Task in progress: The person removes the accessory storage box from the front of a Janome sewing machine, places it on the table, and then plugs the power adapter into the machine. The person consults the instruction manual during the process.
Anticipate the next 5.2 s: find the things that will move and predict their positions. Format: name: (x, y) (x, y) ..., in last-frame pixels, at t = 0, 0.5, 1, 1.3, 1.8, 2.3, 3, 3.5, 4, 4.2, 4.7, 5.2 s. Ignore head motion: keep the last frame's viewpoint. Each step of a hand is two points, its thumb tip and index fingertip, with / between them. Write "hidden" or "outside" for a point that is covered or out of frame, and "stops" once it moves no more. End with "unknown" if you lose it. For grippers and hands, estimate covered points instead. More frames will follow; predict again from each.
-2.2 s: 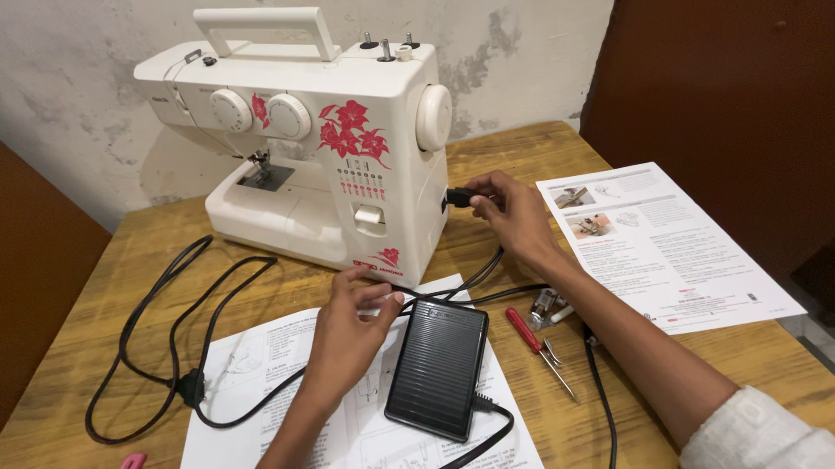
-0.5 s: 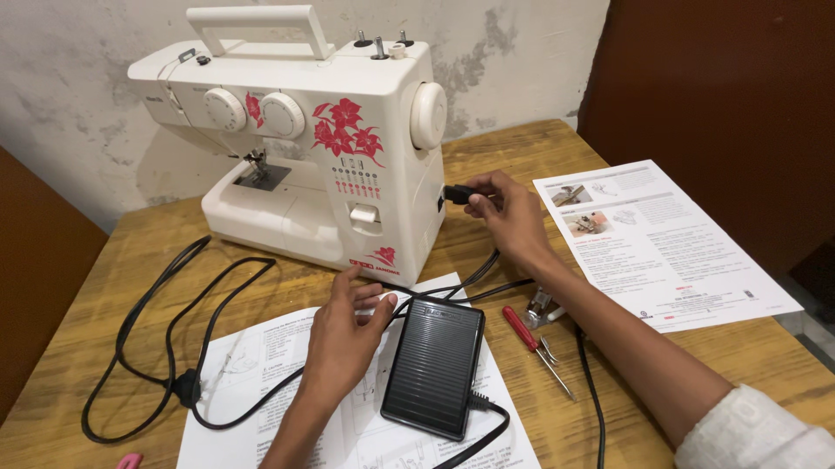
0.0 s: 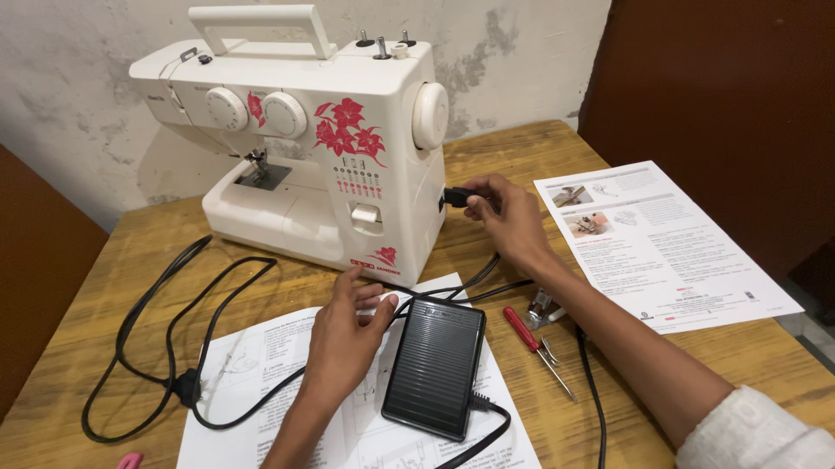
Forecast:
left hand: (395, 296)/(359, 268) (396, 295)/(359, 268) (394, 297)/(361, 269) (391, 296)/(361, 265) (372, 268)/(358, 244) (416, 201)/(319, 88) (430, 187)/(371, 72) (439, 162)/(374, 59) (424, 164)/(374, 48) (427, 161)/(376, 42) (424, 156)/(378, 43) (421, 155)/(376, 52)
right hand: (470, 201)/(467, 191) (466, 200)/(464, 189) (466, 199)/(465, 189) (467, 200)/(466, 183) (481, 205)/(479, 178) (482, 199)/(482, 186) (482, 198)/(483, 185) (484, 198)/(485, 190) (485, 195)/(485, 188) (484, 195)/(483, 189) (485, 196)/(484, 190) (484, 203)/(484, 195)

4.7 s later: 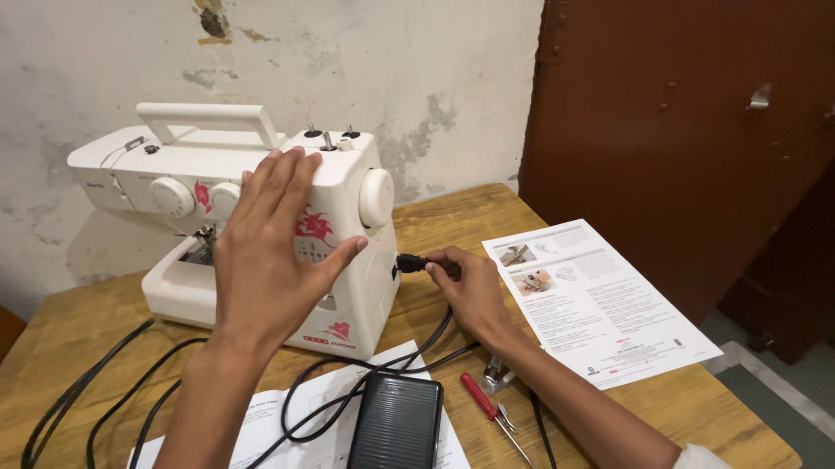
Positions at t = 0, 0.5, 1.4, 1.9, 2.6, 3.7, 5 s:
right hand: (430, 265)/(429, 259) (430, 272)/(429, 263) (430, 268)/(430, 261) (428, 266)/(427, 257) (420, 266)/(427, 246) (413, 269)/(414, 254) (413, 279)/(413, 279)

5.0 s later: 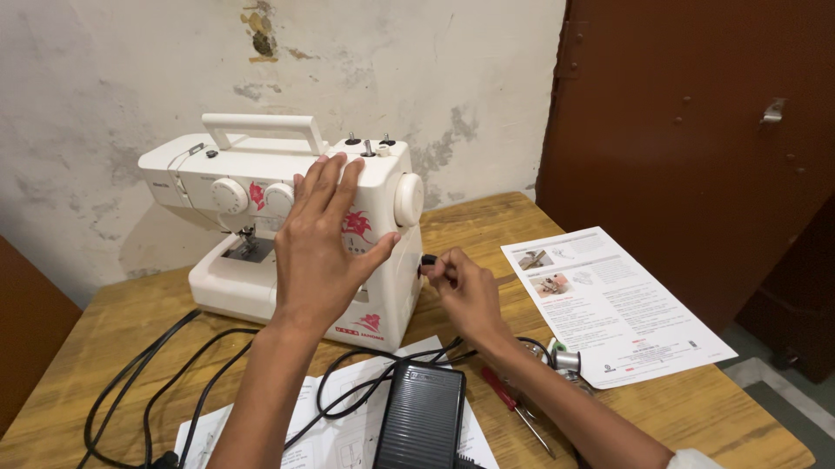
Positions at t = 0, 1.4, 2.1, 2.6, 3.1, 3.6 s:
left hand: (392, 237)/(357, 161) (305, 233)/(270, 169) (225, 294)/(177, 281) (222, 284)/(205, 277) (226, 291)/(206, 305) (228, 297)/(177, 315)
right hand: (439, 275)/(439, 275) (402, 277)/(431, 253) (359, 300)/(401, 228) (367, 296)/(400, 235) (374, 290)/(394, 229) (380, 284)/(390, 219)

